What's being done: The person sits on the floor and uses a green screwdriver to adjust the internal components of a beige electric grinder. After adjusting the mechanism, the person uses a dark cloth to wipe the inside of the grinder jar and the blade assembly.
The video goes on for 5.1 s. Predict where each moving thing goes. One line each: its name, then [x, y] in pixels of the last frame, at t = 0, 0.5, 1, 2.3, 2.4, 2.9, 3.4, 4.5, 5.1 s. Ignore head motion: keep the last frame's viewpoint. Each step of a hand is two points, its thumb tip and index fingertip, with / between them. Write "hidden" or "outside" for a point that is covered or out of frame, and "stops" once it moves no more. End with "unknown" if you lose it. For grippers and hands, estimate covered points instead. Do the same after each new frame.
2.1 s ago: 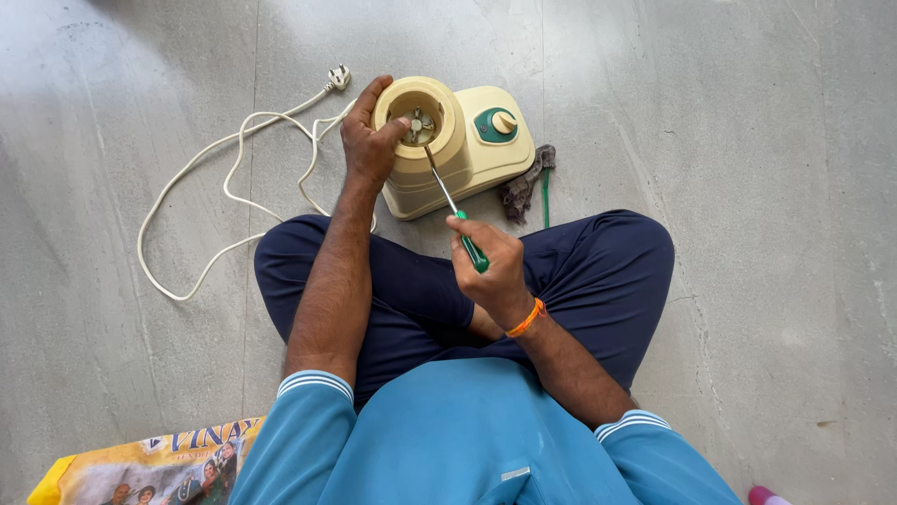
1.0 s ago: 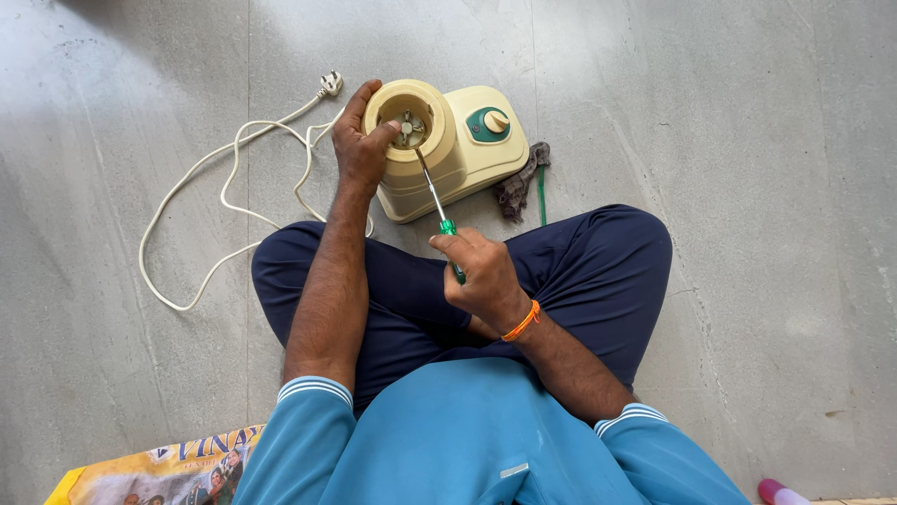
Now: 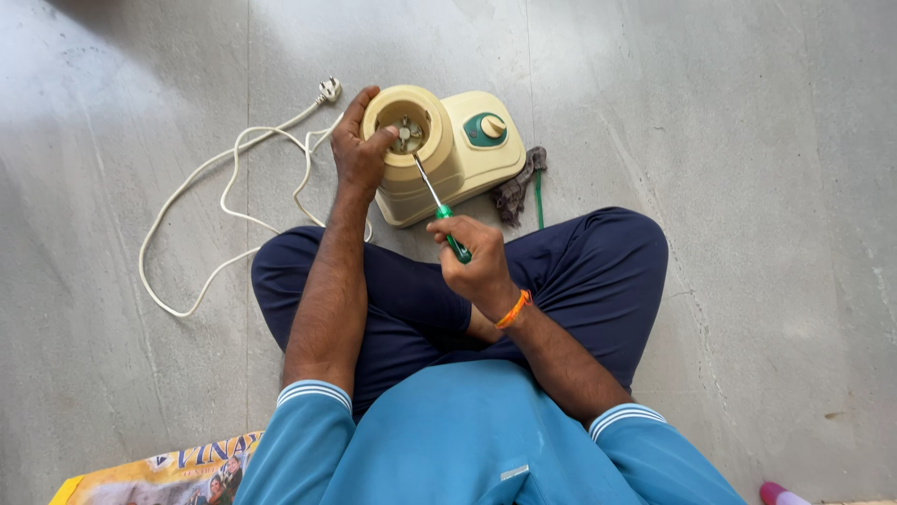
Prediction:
green-handled screwdriver: [443, 213] [441, 210] [500, 222] [629, 173] [636, 174] [667, 167] [633, 153] [446, 148] [436, 137]
beige electric grinder base: [437, 154] [439, 155] [437, 159] [441, 160] [442, 155] [439, 132] [431, 127] [432, 152] [437, 149]
left hand: [390, 134]/[373, 91] [390, 134]/[373, 92] [384, 125]/[367, 94] [383, 118]/[375, 106] [395, 122]/[397, 107] [409, 124]/[402, 93] [390, 99]/[388, 72] [331, 97]/[395, 94] [334, 99]/[397, 101]
right hand: [450, 244]/[431, 228] [446, 240]/[429, 224] [507, 249]/[493, 235] [619, 182]/[621, 177] [626, 186]/[627, 179] [659, 186]/[661, 180] [624, 178]/[629, 155] [463, 164]/[452, 139] [432, 152]/[443, 130]

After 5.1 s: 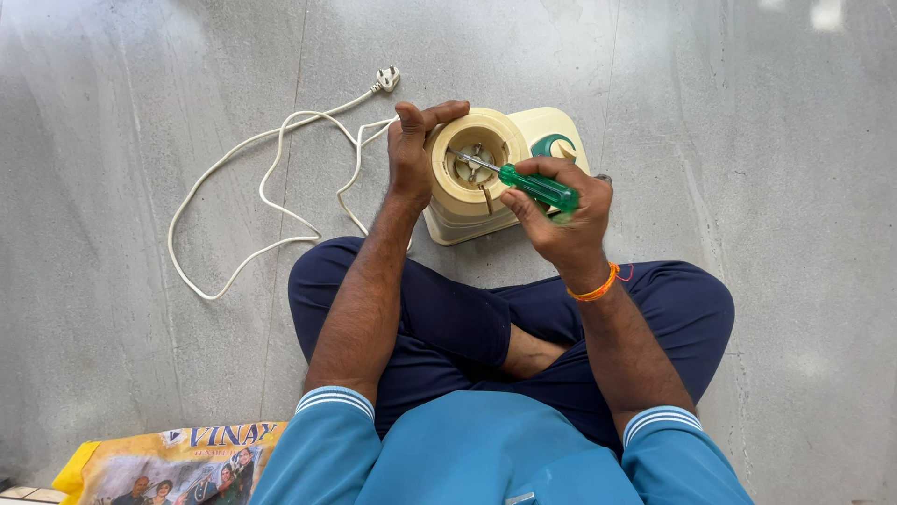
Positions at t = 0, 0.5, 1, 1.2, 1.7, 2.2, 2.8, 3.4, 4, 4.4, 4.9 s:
green-handled screwdriver: [512, 175] [513, 163] [508, 176] [511, 182] [514, 157] [520, 131] [513, 134] [469, 138] [450, 116] [444, 130] [444, 131]
left hand: [401, 112]/[462, 112] [402, 113]/[463, 115] [407, 114]/[464, 115] [409, 114]/[463, 115] [410, 112]/[463, 115] [413, 111]/[463, 115] [415, 111]/[463, 115] [417, 112]/[470, 118] [385, 101]/[458, 123] [386, 102]/[448, 132] [388, 103]/[443, 138]
right hand: [505, 191]/[521, 169] [512, 163]/[524, 154] [501, 175]/[517, 165] [503, 187]/[521, 177] [514, 156]/[526, 148] [514, 123]/[528, 118] [510, 123]/[521, 120] [446, 144]/[459, 131] [444, 133]/[443, 123] [440, 147]/[436, 128] [438, 149]/[428, 127]

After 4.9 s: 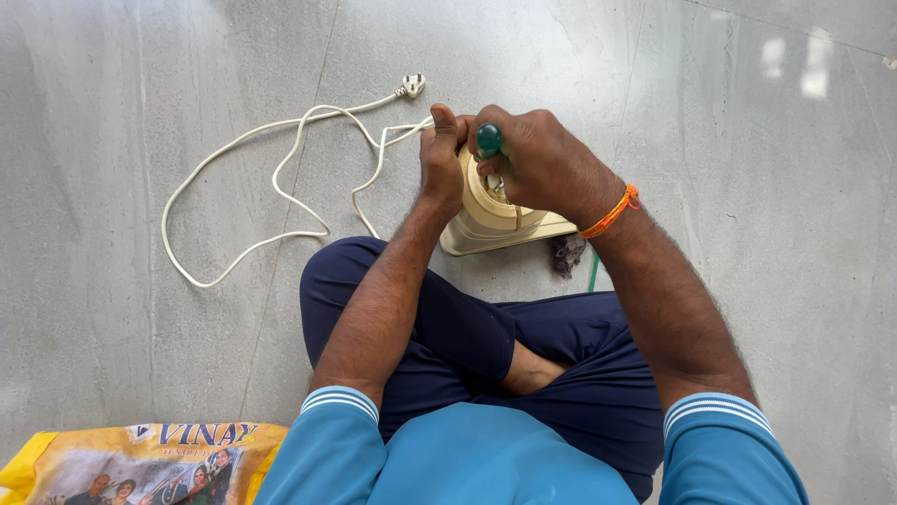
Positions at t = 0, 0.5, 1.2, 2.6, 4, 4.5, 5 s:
green-handled screwdriver: [489, 146] [472, 160] [480, 151] [575, 207] [556, 208] [539, 211] [529, 218]
left hand: [435, 111]/[475, 153] [436, 116]/[492, 131] [440, 112]/[486, 143] [491, 163]/[509, 123] [496, 168]/[499, 162] [489, 164]/[510, 133] [485, 178]/[511, 152]
right hand: [479, 162]/[476, 139] [471, 180]/[466, 142] [475, 169]/[470, 140] [565, 208]/[572, 202] [545, 212]/[556, 206] [523, 211]/[532, 207] [510, 214]/[519, 209]

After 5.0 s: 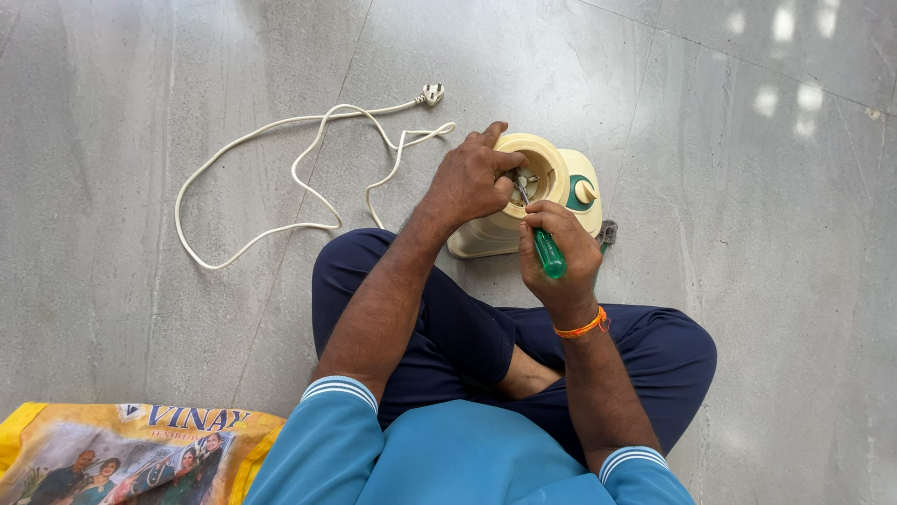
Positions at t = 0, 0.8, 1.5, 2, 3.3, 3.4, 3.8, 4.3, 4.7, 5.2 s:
green-handled screwdriver: [537, 226] [531, 231] [526, 230] [553, 221] [540, 230] [541, 225] [538, 231] [518, 233] [521, 232] [538, 226]
right hand: [519, 221]/[528, 216] [516, 225]/[524, 219] [510, 224]/[518, 218] [544, 220]/[552, 216] [522, 223]/[531, 218] [524, 220]/[533, 217] [518, 225]/[527, 219] [501, 226]/[509, 219] [505, 228]/[511, 218] [522, 219]/[532, 217]

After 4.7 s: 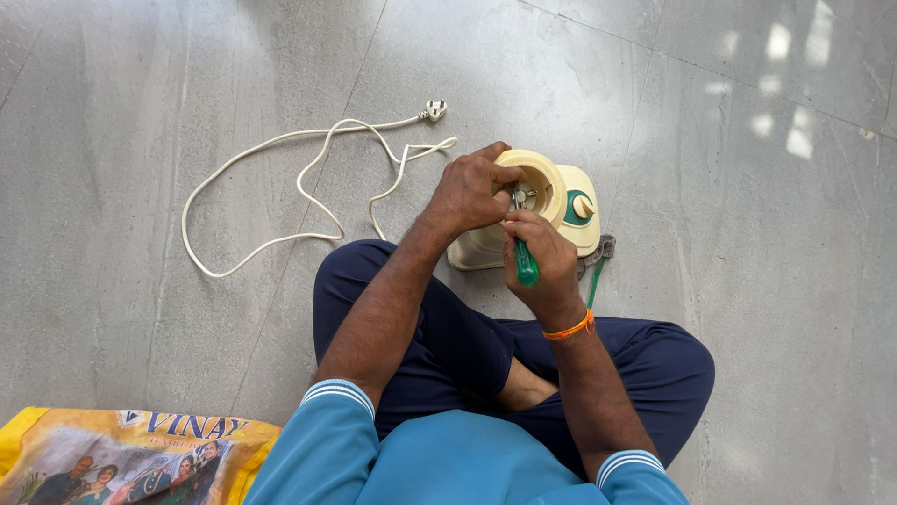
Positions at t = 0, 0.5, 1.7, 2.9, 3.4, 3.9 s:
green-handled screwdriver: [520, 240] [537, 234] [544, 239] [533, 239] [529, 242] [608, 237]
left hand: [496, 197]/[521, 178] [498, 194]/[520, 180] [495, 193]/[518, 174] [493, 194]/[518, 177] [495, 194]/[518, 176] [519, 198]/[528, 187]
right hand: [505, 235]/[511, 226] [521, 227]/[530, 225] [527, 232]/[536, 229] [515, 231]/[524, 226] [512, 236]/[521, 230] [621, 238]/[624, 233]

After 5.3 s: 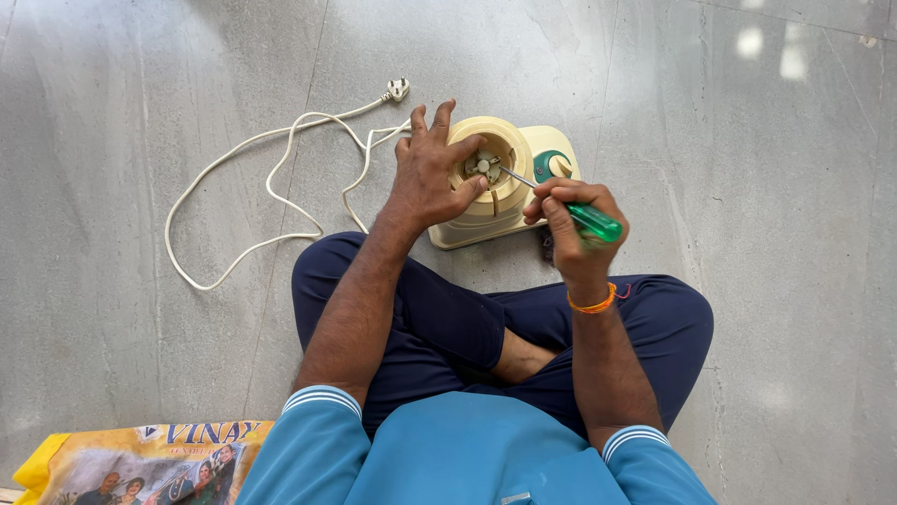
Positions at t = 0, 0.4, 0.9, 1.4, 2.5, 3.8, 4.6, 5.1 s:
green-handled screwdriver: [559, 201] [518, 222] [522, 217] [516, 223] [534, 218] [552, 209] [532, 211] [528, 207]
right hand: [550, 198]/[556, 195] [501, 217]/[508, 213] [507, 222]/[513, 219] [502, 228]/[511, 233] [519, 218]/[528, 227] [539, 204]/[546, 202] [519, 212]/[524, 208] [515, 207]/[514, 208]

